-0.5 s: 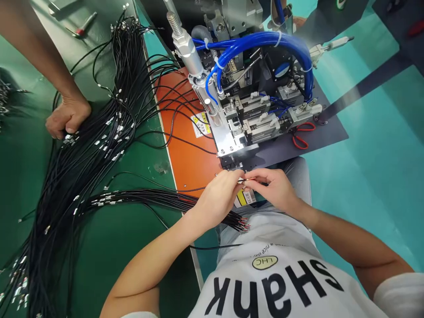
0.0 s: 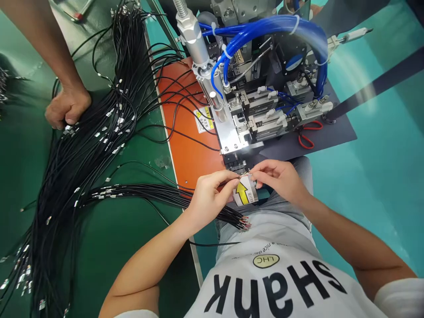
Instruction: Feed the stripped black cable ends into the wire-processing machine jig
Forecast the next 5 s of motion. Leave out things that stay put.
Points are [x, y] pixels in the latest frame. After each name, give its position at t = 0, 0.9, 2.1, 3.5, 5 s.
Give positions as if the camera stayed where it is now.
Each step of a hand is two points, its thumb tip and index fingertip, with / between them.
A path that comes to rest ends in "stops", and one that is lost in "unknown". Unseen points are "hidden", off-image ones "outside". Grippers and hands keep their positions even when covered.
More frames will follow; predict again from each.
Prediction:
black cable with stripped end: [159, 174] [158, 178] [156, 185] [163, 173] [173, 161]
left hand: [238, 182]/[241, 182] [242, 176]/[241, 172] [239, 171]/[238, 173] [232, 188]/[241, 181] [225, 171]/[235, 165]
right hand: [252, 174]/[251, 174] [243, 173]/[244, 174] [241, 175]/[242, 178] [252, 173]/[253, 177] [243, 159]/[246, 162]

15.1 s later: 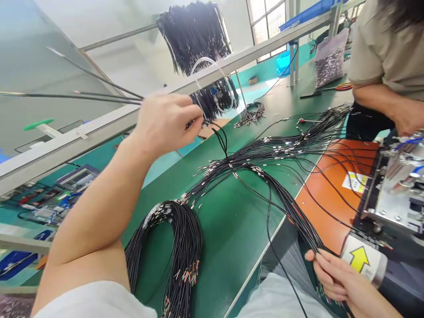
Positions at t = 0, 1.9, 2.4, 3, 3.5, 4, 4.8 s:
black cable with white labels: [248, 186] [262, 175] [277, 201] [301, 198] [318, 198] [316, 195] [328, 199]
black cable with white labels: [248, 190] [263, 185] [276, 205] [297, 204] [314, 204] [311, 202] [324, 206]
left hand: [202, 121]/[201, 124] [206, 131]/[200, 136] [277, 195]/[280, 185] [351, 254]/[354, 258] [387, 249]/[374, 245] [375, 237]/[368, 238] [378, 256]/[376, 251]
right hand: [318, 254]/[311, 262] [346, 264]/[334, 272] [324, 253]/[312, 264] [396, 266]/[387, 260] [399, 256]/[395, 256] [391, 254]/[392, 256] [397, 252]/[399, 251]

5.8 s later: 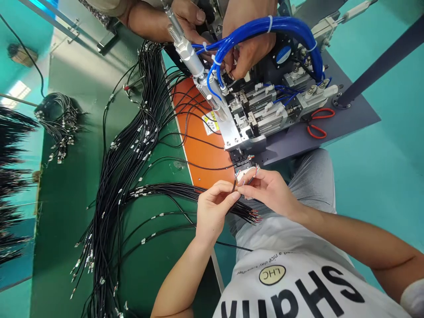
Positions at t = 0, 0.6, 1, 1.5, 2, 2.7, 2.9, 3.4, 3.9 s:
black cable with white labels: [162, 214] [155, 217] [156, 218] [150, 221] [151, 222] [154, 219] stops
black cable with white labels: [162, 231] [154, 235] [155, 235] [149, 237] [150, 237] stops
left hand: [240, 194]/[237, 194] [235, 195]/[233, 196] [229, 198]/[230, 196] [229, 198]/[231, 197] [228, 198]/[231, 199] [225, 198]/[225, 199] [223, 196]/[225, 200] [224, 198]/[229, 203] [224, 199]/[229, 207]
right hand: [239, 191]/[241, 188] [228, 191]/[232, 186] [223, 195]/[233, 191] [224, 196]/[233, 194] [224, 198]/[233, 193] [229, 194]/[234, 187] [229, 194]/[231, 187] [221, 198]/[228, 193] [220, 197]/[229, 194]

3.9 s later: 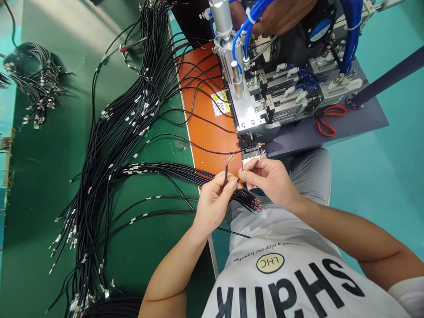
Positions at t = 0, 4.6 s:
black cable with white labels: [160, 197] [45, 282]
left hand: [237, 181]/[240, 190] [185, 228]/[198, 211]

